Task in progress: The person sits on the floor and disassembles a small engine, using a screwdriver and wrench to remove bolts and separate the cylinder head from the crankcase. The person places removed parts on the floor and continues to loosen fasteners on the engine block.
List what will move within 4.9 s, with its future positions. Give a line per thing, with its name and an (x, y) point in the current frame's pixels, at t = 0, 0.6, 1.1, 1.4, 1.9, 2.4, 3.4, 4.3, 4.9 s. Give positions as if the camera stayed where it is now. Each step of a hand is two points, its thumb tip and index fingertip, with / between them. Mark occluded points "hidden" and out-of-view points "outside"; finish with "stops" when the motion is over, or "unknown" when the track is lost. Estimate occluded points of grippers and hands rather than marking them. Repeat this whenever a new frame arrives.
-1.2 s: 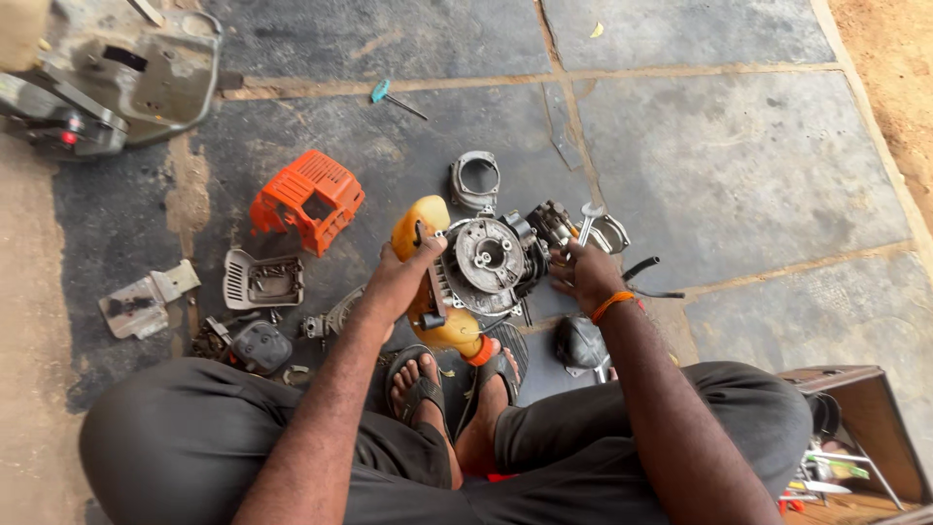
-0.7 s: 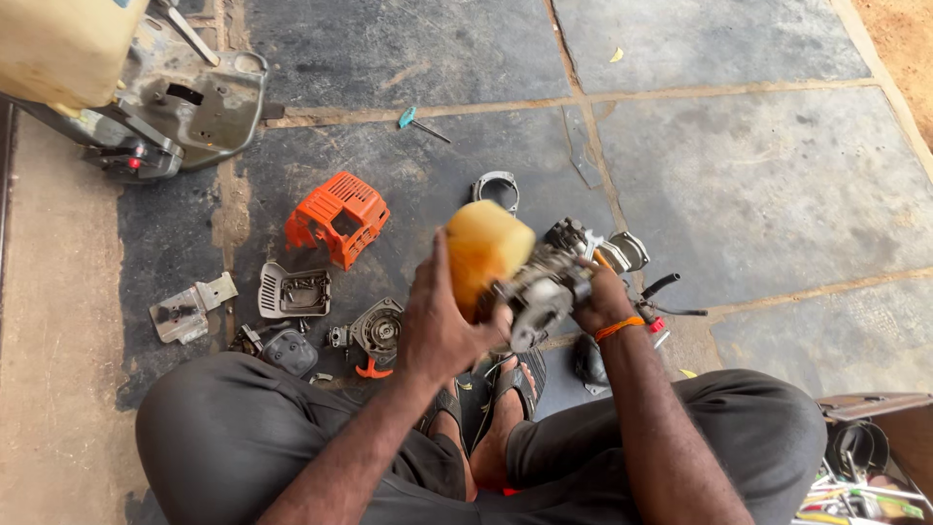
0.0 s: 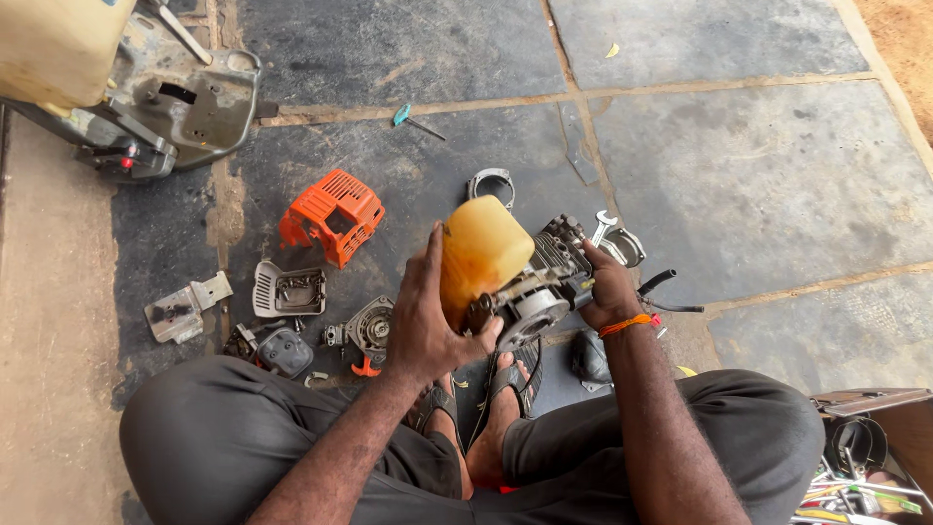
small engine with yellow fuel tank: (513, 277) (466, 274) (481, 276) (480, 277) (479, 275) (479, 273) (477, 271) (482, 274) (486, 268)
silver open-ended wrench: (601, 233) (572, 248) (570, 255) (576, 256) (595, 249) (644, 206) (542, 329) stops
left hand: (497, 321)/(433, 225) (425, 243)/(406, 239) (446, 238)/(407, 238) (446, 239)/(415, 241) (448, 245)/(409, 237) (432, 248)/(400, 233) (431, 259)/(400, 253) (422, 249)/(432, 273) (527, 301)/(492, 209)
right hand: (582, 226)/(559, 229) (556, 249)/(544, 262) (556, 259)/(545, 272) (565, 254)/(553, 268) (589, 242)/(567, 254) (634, 223)/(611, 220) (543, 297)/(548, 302) (560, 237)/(548, 252) (571, 235)/(539, 238)

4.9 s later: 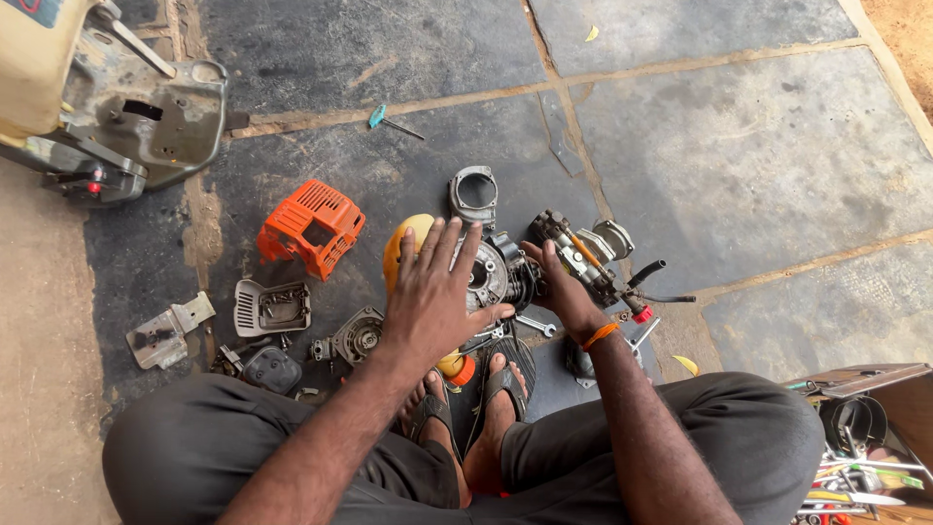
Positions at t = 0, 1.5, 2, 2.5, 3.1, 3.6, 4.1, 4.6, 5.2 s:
small engine with yellow fuel tank: (464, 280) (448, 261) (444, 262) (440, 264) (447, 260) (466, 278) (475, 285) (465, 279) (461, 281)
teal T-handle screwdriver: (391, 122) (391, 122) (389, 118) (448, 166) (622, 175) (616, 204) (569, 236) (556, 237) (557, 235)
left hand: (508, 310)/(465, 218) (493, 295)/(466, 224) unknown
right hand: (549, 239)/(520, 241) (457, 142)/(461, 140) (391, 97)/(399, 93) (457, 153)/(451, 159) (586, 184)/(577, 172) (617, 200)/(595, 211) (585, 237)/(597, 225) (567, 237)/(575, 214) (546, 241)/(568, 233)

